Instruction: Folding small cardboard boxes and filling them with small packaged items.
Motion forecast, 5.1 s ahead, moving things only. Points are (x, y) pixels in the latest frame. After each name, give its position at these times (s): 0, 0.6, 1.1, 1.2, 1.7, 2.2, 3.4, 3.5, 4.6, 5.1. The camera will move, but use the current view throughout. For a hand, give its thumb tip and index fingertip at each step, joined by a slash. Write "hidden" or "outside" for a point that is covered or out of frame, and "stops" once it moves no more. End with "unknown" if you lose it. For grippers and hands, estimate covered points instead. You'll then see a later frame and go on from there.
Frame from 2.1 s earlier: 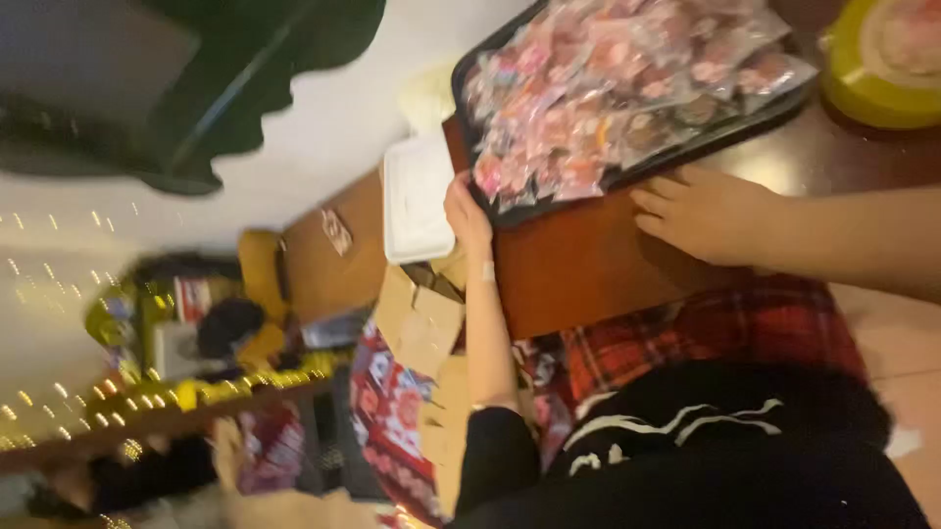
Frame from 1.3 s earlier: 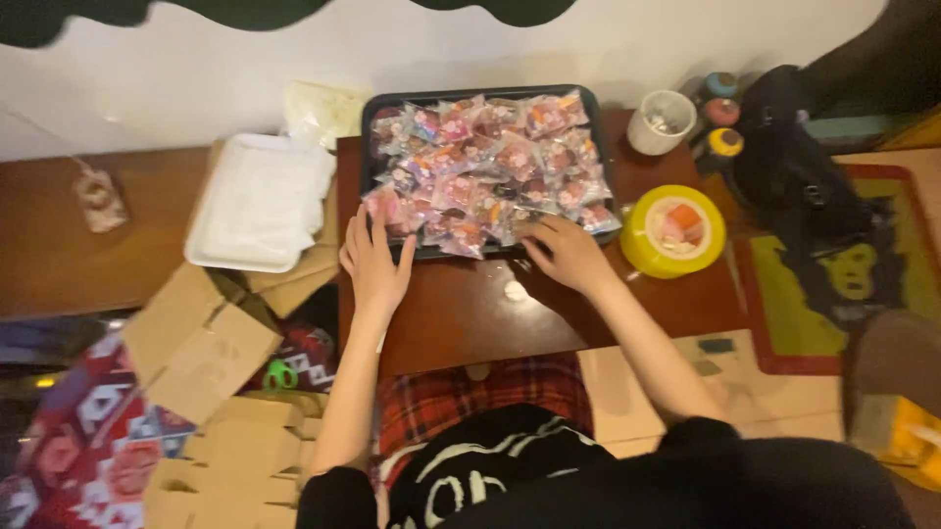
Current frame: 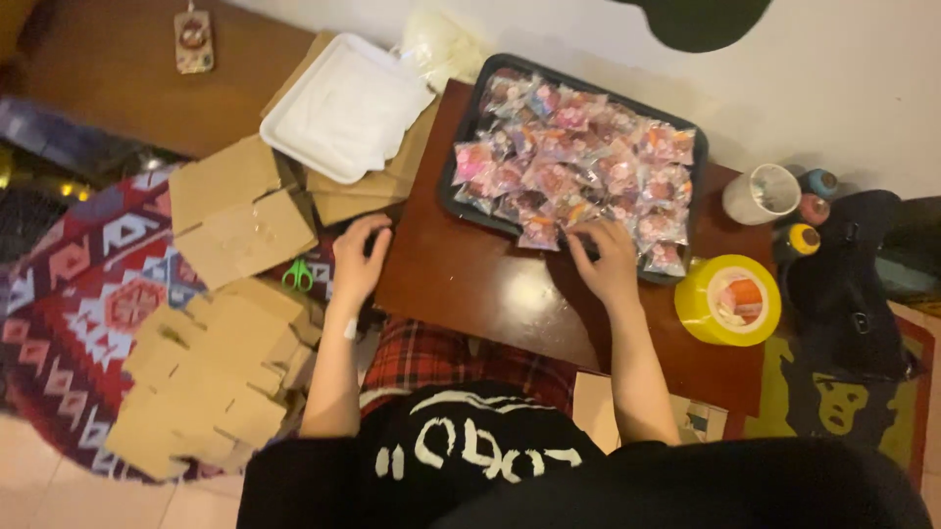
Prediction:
small folding cardboard box: (198, 385) (198, 385) (198, 385) (198, 385) (196, 379) (166, 399) (153, 319) (155, 297) (446, 268) (450, 275)
stack of flat cardboard box blanks: (210, 385) (210, 385) (210, 385) (210, 385) (203, 387) (160, 412) (190, 362) stops
left hand: (389, 235)/(386, 224) (312, 320)/(284, 307) (230, 373)/(194, 365) (192, 398)/(139, 408) (175, 438)/(143, 451) (125, 456)/(93, 471) (124, 397)/(105, 396) (130, 380)/(118, 366) (397, 288)/(348, 230) (412, 344)/(399, 263)
right hand: (571, 237)/(575, 231) (550, 227)/(552, 221) (383, 285)/(377, 267) (311, 308)/(299, 287) (273, 325)/(287, 314) (261, 343)/(269, 337) (262, 304)/(255, 289) (291, 289)/(284, 269) (505, 370)/(493, 350) (478, 367)/(476, 347)

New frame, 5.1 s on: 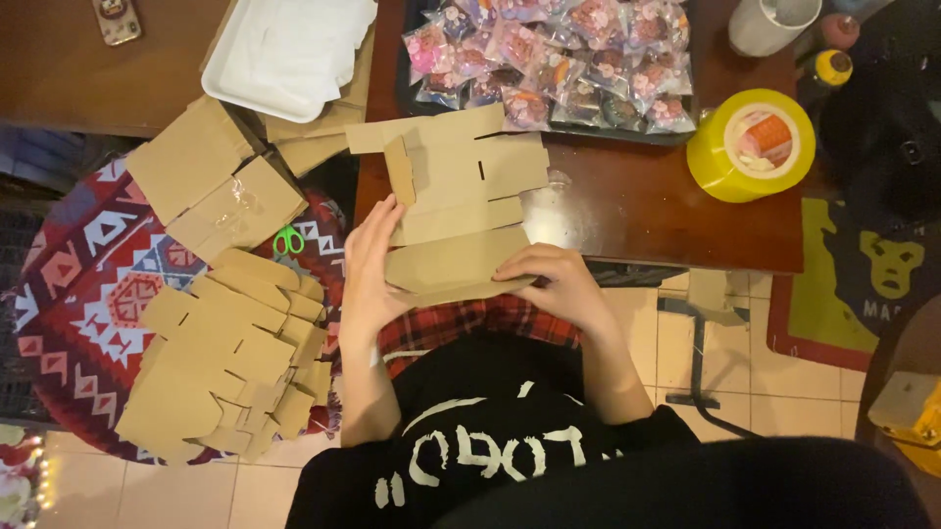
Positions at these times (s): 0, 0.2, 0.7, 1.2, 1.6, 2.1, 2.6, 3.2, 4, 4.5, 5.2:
small folding cardboard box: (453, 203) (452, 208) (455, 220) (467, 214) (468, 219) (454, 222) (424, 178) (473, 171) (507, 181) (508, 181) (507, 198)
left hand: (434, 285)/(397, 204) (428, 278)/(397, 210) (428, 303)/(406, 216) (449, 283)/(433, 218) (448, 272)/(413, 228) (424, 265)/(398, 201) (340, 230)/(338, 199) (379, 197)/(401, 180) (391, 174)/(409, 167) (408, 185)/(404, 152) (409, 190)/(411, 168)
right hand: (507, 292)/(501, 272) (567, 232)/(554, 216) (540, 194)/(563, 158) (527, 199)/(518, 187) (522, 191)/(540, 155) (536, 188)/(536, 191) (532, 202)/(549, 153) (571, 224)/(567, 194) (602, 227)/(617, 200) (623, 191)/(635, 134) (581, 141)/(610, 105)

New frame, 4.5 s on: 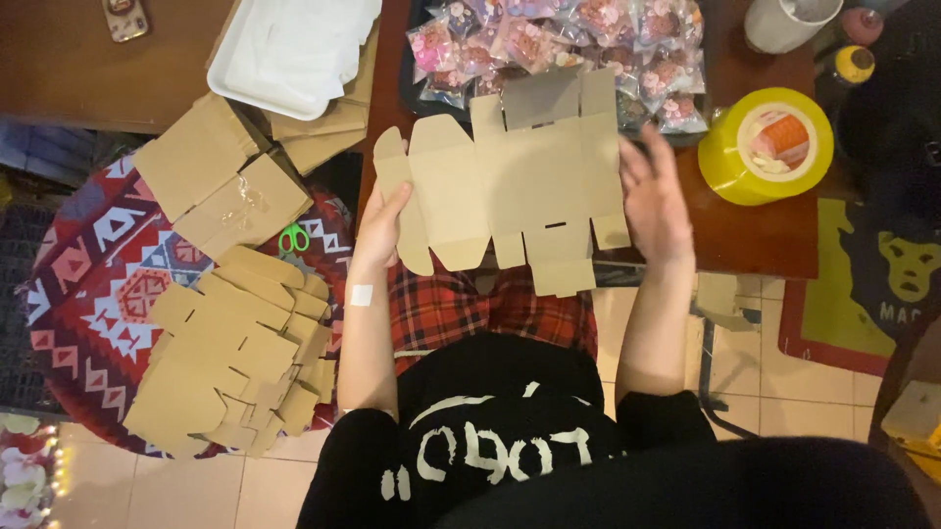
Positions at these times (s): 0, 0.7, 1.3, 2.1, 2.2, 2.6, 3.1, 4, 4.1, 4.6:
small folding cardboard box: (507, 179) (508, 197) (497, 202) (497, 207) (495, 208) (500, 208) (495, 203) (489, 205) (490, 205) (489, 193)
left hand: (407, 184)/(403, 151) (409, 190)/(411, 167) (410, 189)/(404, 160) (398, 186)/(397, 154) (399, 184)/(396, 152) (404, 194)/(398, 149) (397, 191)/(394, 145) (386, 187)/(390, 143) (389, 189)/(393, 146) (455, 237)/(434, 203)
right hand: (623, 189)/(636, 130) (580, 138)/(608, 101) (493, 157)/(488, 145) (492, 290)/(447, 196) (490, 294)/(445, 206) (471, 258)/(451, 186) (497, 276)/(488, 243) (575, 299)/(551, 262) (568, 284)/(553, 254) (544, 238)/(565, 215)

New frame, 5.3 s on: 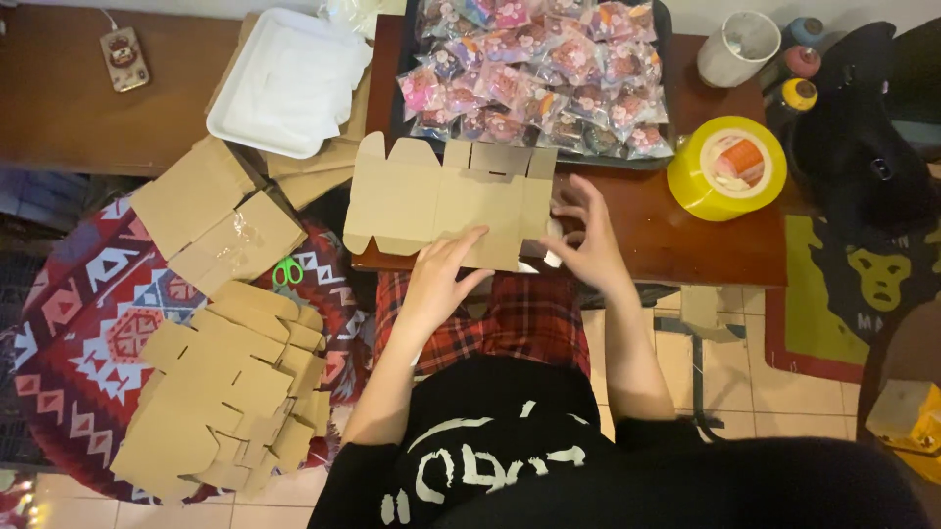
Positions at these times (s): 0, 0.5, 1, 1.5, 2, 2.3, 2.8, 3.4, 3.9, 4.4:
small folding cardboard box: (456, 203) (449, 201) (441, 199) (440, 202) (438, 206) (433, 207) (439, 207) (426, 199) (416, 197) (433, 196)
left hand: (491, 273)/(483, 227) (475, 281)/(470, 239) (463, 266)/(457, 236) (460, 273)/(446, 242) (457, 287)/(439, 261) (449, 282)/(430, 246) (462, 309)/(425, 281) (443, 287)/(374, 256) (435, 288)/(396, 244) (443, 295)/(418, 247)
right hand: (544, 236)/(573, 180) (543, 203)/(561, 177) (528, 229)/(521, 197) (529, 252)/(539, 192) (527, 249)/(534, 193) (527, 252)/(537, 215) (514, 263)/(516, 235) (486, 256)/(487, 215) (495, 195)/(481, 175) (437, 145)/(445, 86)

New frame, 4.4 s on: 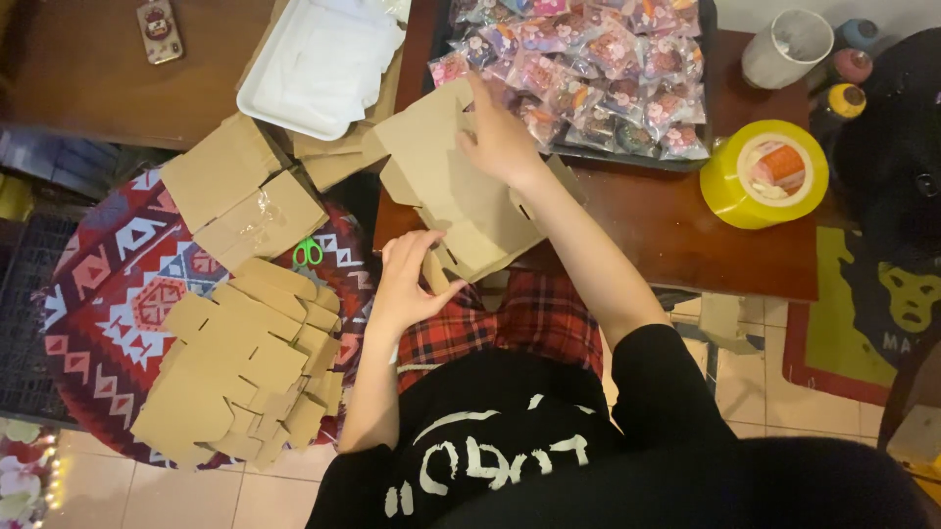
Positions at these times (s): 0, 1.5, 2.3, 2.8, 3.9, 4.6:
small folding cardboard box: (459, 184) (489, 205) (486, 190) (485, 197) (472, 179) (473, 171)
left hand: (463, 283)/(442, 234) (458, 252)/(411, 212) (450, 257)/(419, 209) (460, 252)/(442, 208) (453, 219)/(449, 207) (456, 209)/(441, 208)
right hand: (465, 133)/(477, 73) (535, 197)/(542, 162) (535, 176)/(541, 155) (518, 189)/(514, 161) (519, 135)/(514, 127) (516, 134)/(513, 125)

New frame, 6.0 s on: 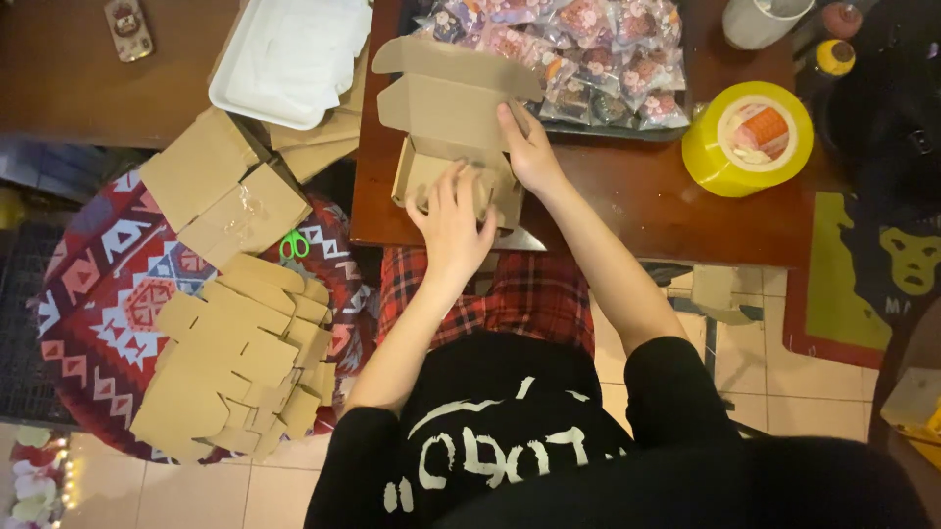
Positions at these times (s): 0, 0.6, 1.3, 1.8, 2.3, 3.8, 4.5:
small folding cardboard box: (453, 144) (495, 134) (495, 138) (495, 146) (478, 175) (441, 146) (446, 151)
left hand: (499, 213)/(473, 171) (502, 221)/(496, 200) (486, 218)/(479, 205) (506, 227)/(497, 216) (425, 159)/(414, 140) (394, 161)/(412, 158) (396, 160)/(408, 152)
right hand: (504, 109)/(490, 96) (546, 158)/(543, 139) (545, 173)/(544, 152) (538, 177)/(536, 162) (531, 182)/(531, 168) (438, 220)/(436, 206) (562, 141)/(562, 109)

